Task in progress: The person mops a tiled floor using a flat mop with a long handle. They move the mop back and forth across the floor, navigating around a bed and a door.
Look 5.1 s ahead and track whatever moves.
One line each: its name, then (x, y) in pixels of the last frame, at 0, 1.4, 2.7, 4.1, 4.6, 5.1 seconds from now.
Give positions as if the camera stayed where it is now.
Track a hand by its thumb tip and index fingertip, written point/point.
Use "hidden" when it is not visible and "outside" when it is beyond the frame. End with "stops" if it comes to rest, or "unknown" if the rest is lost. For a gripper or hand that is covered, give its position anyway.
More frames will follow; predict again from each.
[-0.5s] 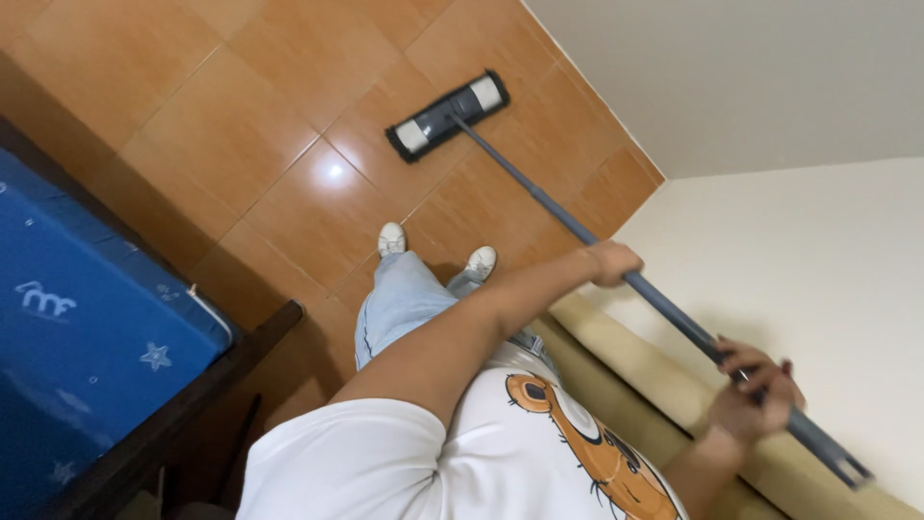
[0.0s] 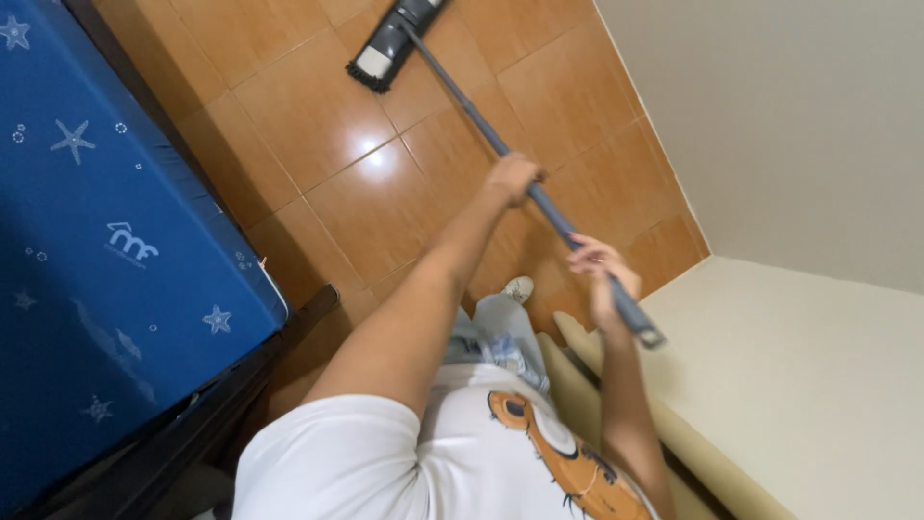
flat mop with long grey handle: (471, 108) (630, 364) (347, 206) (427, 315) (324, 321) (492, 388)
left hand: (528, 189)/(537, 184) (704, 475)/(714, 466) (433, 255)/(437, 254) (518, 359)/(532, 350) (414, 325)/(418, 323) (603, 418)/(608, 415)
right hand: (596, 257)/(580, 263) outside (504, 329)/(499, 347) (643, 474)/(614, 474) (458, 442)/(459, 456) outside

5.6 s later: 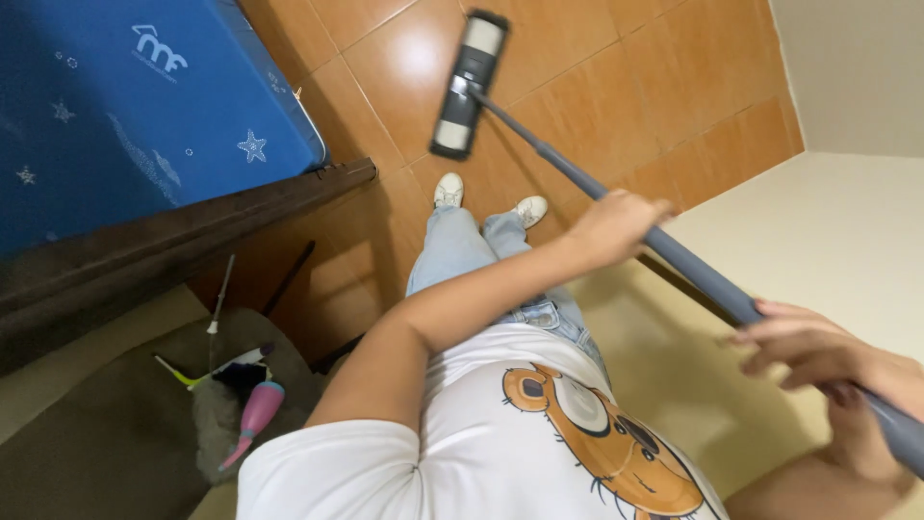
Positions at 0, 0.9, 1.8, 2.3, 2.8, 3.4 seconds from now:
flat mop with long grey handle: (543, 147) (387, 103) (726, 237) (719, 204) (759, 54) (722, 73)
left hand: (650, 239)/(671, 217) (472, 164)/(485, 162) (734, 358)/(752, 365) (678, 319)/(689, 329) (674, 159)/(686, 166) (619, 175)/(619, 184)
right hand: (826, 373)/(795, 382) (576, 192)/(563, 188) outside (730, 495)/(696, 467) (646, 236)/(644, 243) (635, 271)/(624, 248)

